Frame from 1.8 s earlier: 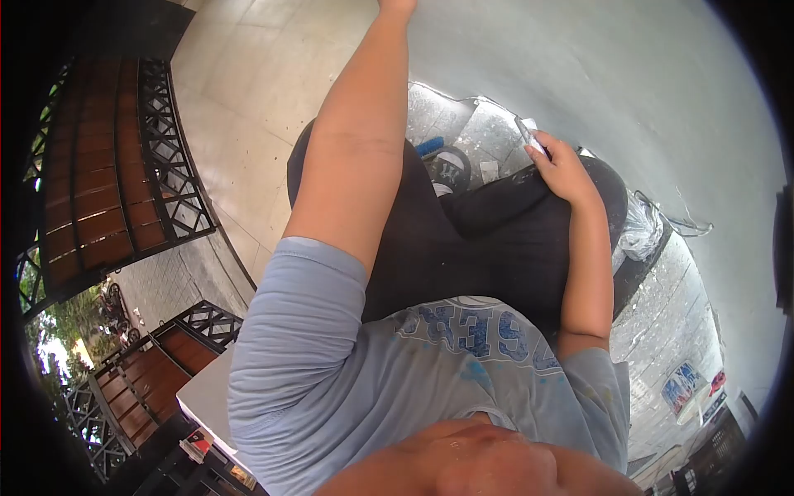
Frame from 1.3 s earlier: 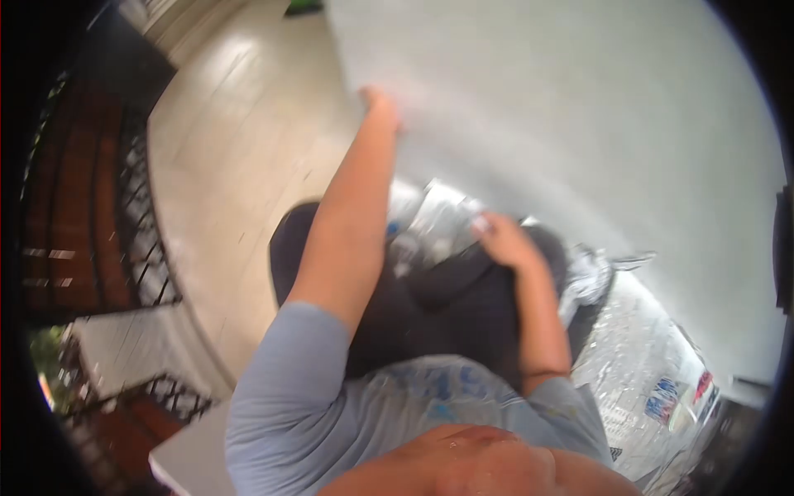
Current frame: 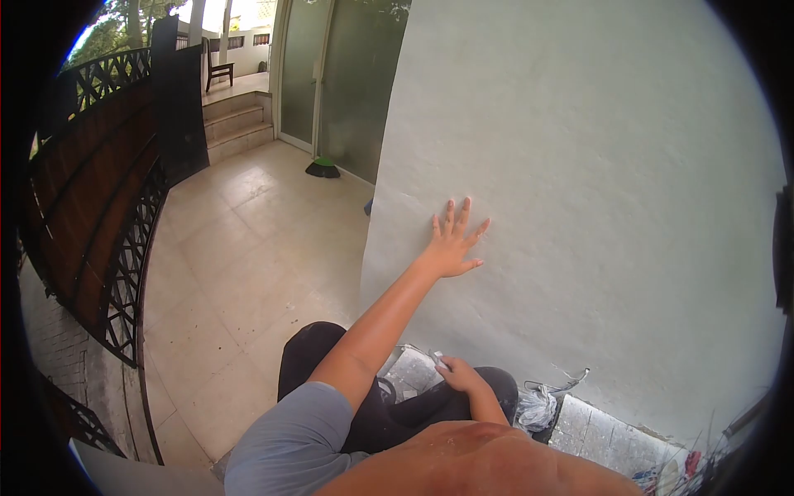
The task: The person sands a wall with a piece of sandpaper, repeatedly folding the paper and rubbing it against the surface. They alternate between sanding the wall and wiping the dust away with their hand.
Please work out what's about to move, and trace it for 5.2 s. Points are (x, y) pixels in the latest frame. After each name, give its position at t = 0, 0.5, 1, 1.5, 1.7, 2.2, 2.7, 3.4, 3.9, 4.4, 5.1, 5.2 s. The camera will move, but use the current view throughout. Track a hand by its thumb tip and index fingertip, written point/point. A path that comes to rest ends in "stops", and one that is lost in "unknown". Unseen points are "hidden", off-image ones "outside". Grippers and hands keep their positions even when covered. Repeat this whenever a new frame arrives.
folded grey-white sandpaper: (440, 360) (438, 360) (449, 348) (480, 168) (475, 133) (483, 123) hidden hidden hidden hidden (469, 155) (466, 181)
left hand: (478, 261)/(491, 220) (484, 258)/(507, 234) (468, 230)/(471, 193) (370, 209)/(374, 216) (368, 219)/(374, 231) stops
right hand: (437, 367)/(438, 366) (436, 368)/(437, 365) (449, 358)/(448, 353) (480, 188)/(473, 173) (479, 146)/(480, 145) (486, 137)/(490, 138) (477, 136)/(483, 135) (477, 133)/(480, 135) (474, 142)/(485, 144) (469, 144)/(477, 143) (469, 159)/(480, 160) (473, 126)/(486, 131)

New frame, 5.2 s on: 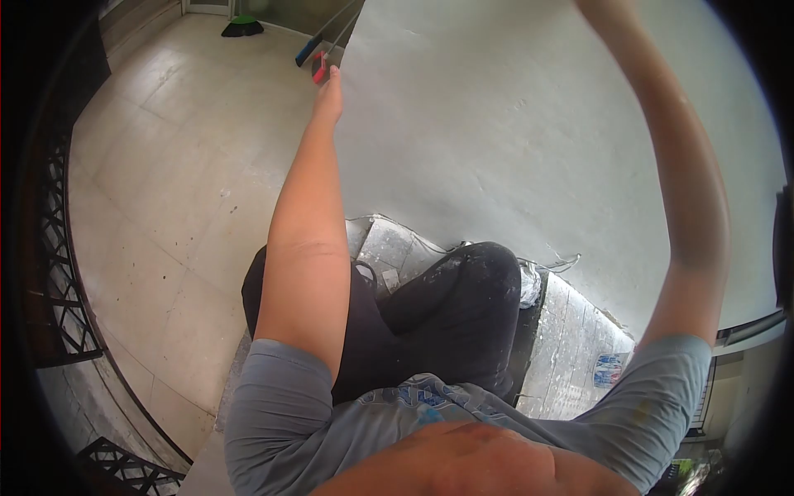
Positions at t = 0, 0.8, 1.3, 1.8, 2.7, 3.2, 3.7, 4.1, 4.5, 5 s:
folded grey-white sandpaper: (530, 31) (444, 270) (447, 275) (452, 273) (493, 176) (467, 12) outside outside stops
left hand: (334, 66)/(340, 77) (371, 11)/outside (535, 204)/(564, 207) (578, 79)/(599, 42) (339, 77)/(332, 80) (330, 74)/(338, 82) stops
right hand: outside (458, 283)/(452, 282) (453, 291)/(450, 289) (457, 286)/(452, 281) (495, 200)/(491, 189) (496, 34)/(501, 32) outside outside outside (537, 7)/(533, 7)

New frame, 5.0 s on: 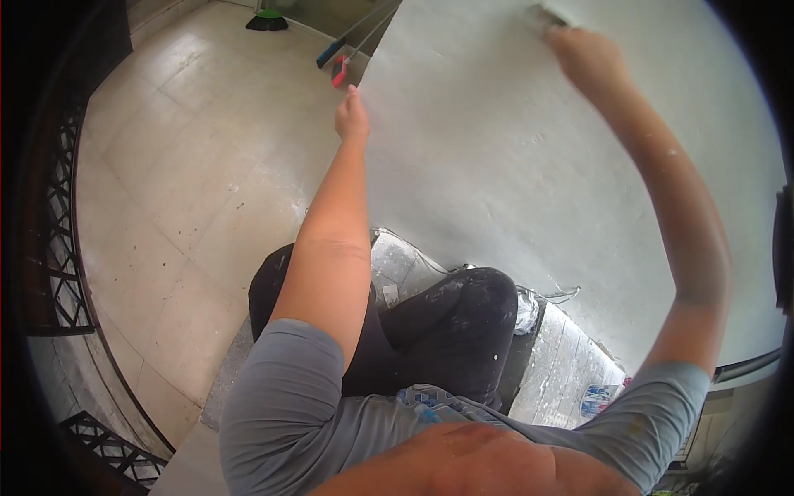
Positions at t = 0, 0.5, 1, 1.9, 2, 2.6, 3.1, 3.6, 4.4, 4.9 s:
folded grey-white sandpaper: (546, 19) (550, 17) (556, 15) (503, 131) (467, 227) (475, 343) (479, 338) (479, 336) (553, 50) (500, 46)
left hand: (351, 86)/(358, 94) (352, 83)/(360, 93) (351, 83)/(357, 90) (359, 84)/(357, 84) (367, 69)/(358, 61) (553, 202)/(588, 214) (520, 155)/(554, 162) (466, 216)/(486, 231) (370, 86)/(357, 87) (365, 83)/(362, 87)
right hand: (567, 42)/(563, 42) (585, 25)/(576, 17) (579, 20)/(579, 24) (519, 137)/(502, 134) (491, 234)/(472, 228) (474, 360)/(473, 348) (480, 355)/(479, 352) (478, 353)/(479, 352) (550, 77)/(547, 63) (529, 60)/(512, 55)

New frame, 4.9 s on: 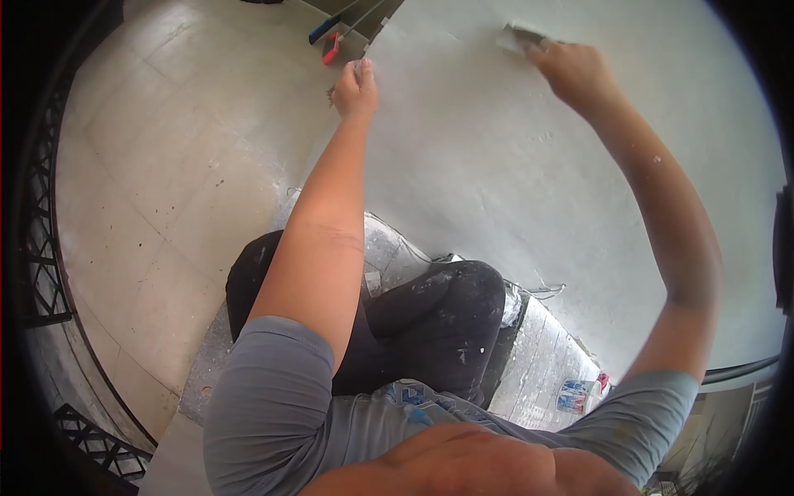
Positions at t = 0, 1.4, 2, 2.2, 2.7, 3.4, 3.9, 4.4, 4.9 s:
folded grey-white sandpaper: (521, 38) hidden outside outside (398, 50) (387, 53) (378, 56) (392, 33) (409, 8)
left hand: (367, 60)/(362, 64) (368, 61)/(365, 65) (365, 57)/(363, 61) (366, 53)/(365, 60) (363, 53)/(365, 61) (346, 58)/(354, 66) (327, 58)/(329, 65) (332, 66)/(329, 75) (341, 69)/(337, 76)
right hand: (551, 57)/(532, 49) outside (454, 12)/(455, 13) (444, 13)/(444, 12) (414, 62)/(420, 64) outside (392, 72)/(394, 72) (409, 28)/(411, 30) unknown

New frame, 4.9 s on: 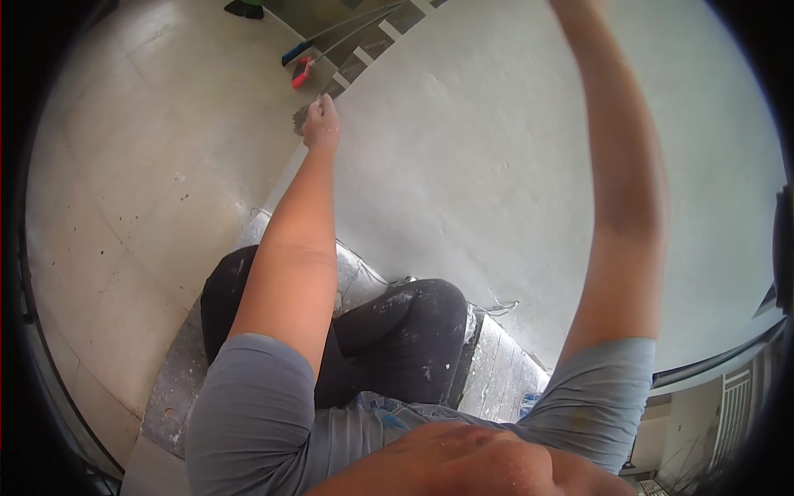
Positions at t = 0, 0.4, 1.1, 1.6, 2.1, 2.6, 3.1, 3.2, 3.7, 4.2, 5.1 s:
folded grey-white sandpaper: (400, 47) (418, 29) (400, 47) (388, 60) (364, 111) (347, 152) (404, 304) (400, 298) (402, 293) (404, 292) (408, 295)
left hand: (325, 96)/(318, 102) (326, 94)/(317, 102) (326, 99)/(316, 105) (316, 92)/(307, 98) (320, 94)/(311, 101) (301, 85)/(290, 89) (446, 60)/(402, 28) (511, 152)/(525, 106) (503, 148)/(526, 129) (518, 129)/(543, 96) (531, 154)/(565, 131)
right hand: outside (429, 48)/(430, 52) outside (402, 80)/(402, 84) outside (352, 161)/(354, 160) (404, 318)/(406, 314) (401, 312)/(404, 310) (404, 308)/(407, 309) (405, 305)/(409, 306) (411, 308)/(412, 308)

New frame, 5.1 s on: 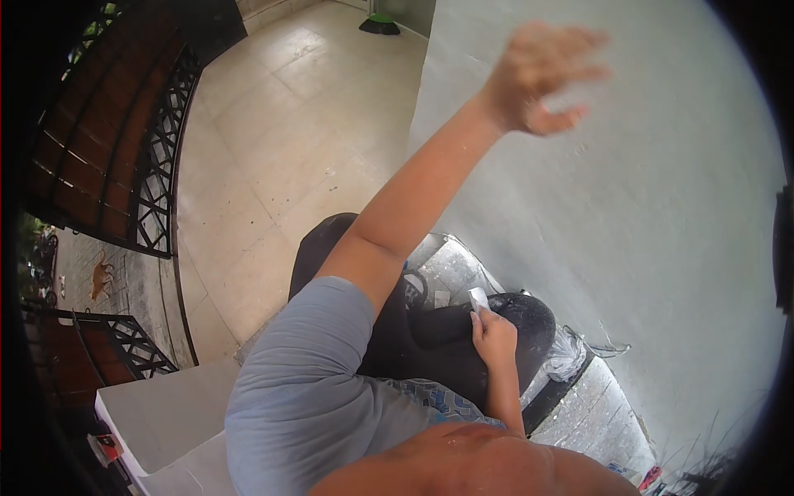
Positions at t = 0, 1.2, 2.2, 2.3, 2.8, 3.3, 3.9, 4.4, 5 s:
folded grey-white sandpaper: (479, 300) (481, 303) (567, 303) (611, 308) (657, 327) (664, 363) (685, 389) (695, 388) (686, 387)
left hand: (576, 116)/(598, 65) (529, 230)/(566, 215) (411, 102)/(406, 101) (421, 106)/(417, 106) (415, 110)/(407, 105) (419, 112)/(408, 109) (429, 115)/(407, 105) (415, 151)/(403, 139) (387, 166)/(373, 162)
right hand: (476, 315)/(481, 316) (480, 320)/(480, 315) (551, 315)/(557, 310) (593, 313)/(608, 304) (642, 320)/(660, 317) (653, 356)/(666, 355) (680, 384)/(692, 382) (686, 386)/(697, 380) (678, 388)/(690, 382)

